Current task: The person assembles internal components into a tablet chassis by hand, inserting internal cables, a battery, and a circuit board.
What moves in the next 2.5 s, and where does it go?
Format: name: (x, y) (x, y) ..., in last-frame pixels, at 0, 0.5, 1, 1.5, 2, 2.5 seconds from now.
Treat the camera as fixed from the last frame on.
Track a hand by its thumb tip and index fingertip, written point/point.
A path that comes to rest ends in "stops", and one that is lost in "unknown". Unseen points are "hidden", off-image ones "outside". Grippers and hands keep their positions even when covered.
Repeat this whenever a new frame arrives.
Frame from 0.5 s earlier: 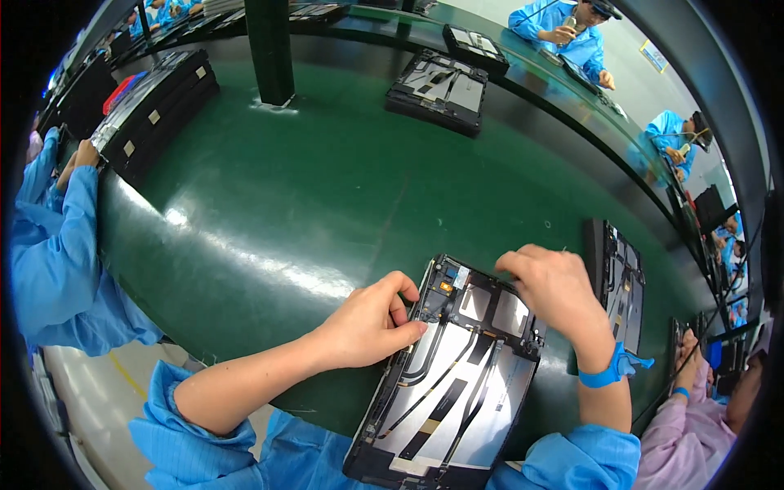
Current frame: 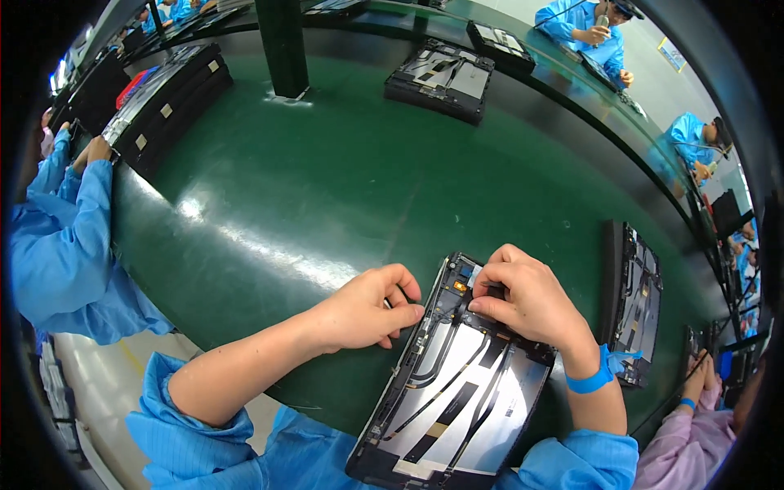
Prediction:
left hand: (424, 313)/(415, 300) (428, 323)/(414, 298) (421, 329)/(414, 299) (423, 324)/(413, 298) stops
right hand: (475, 307)/(480, 290) (475, 306)/(482, 294) (468, 308)/(477, 297) (466, 307)/(477, 297) (478, 314)/(486, 308) (472, 314)/(488, 313)

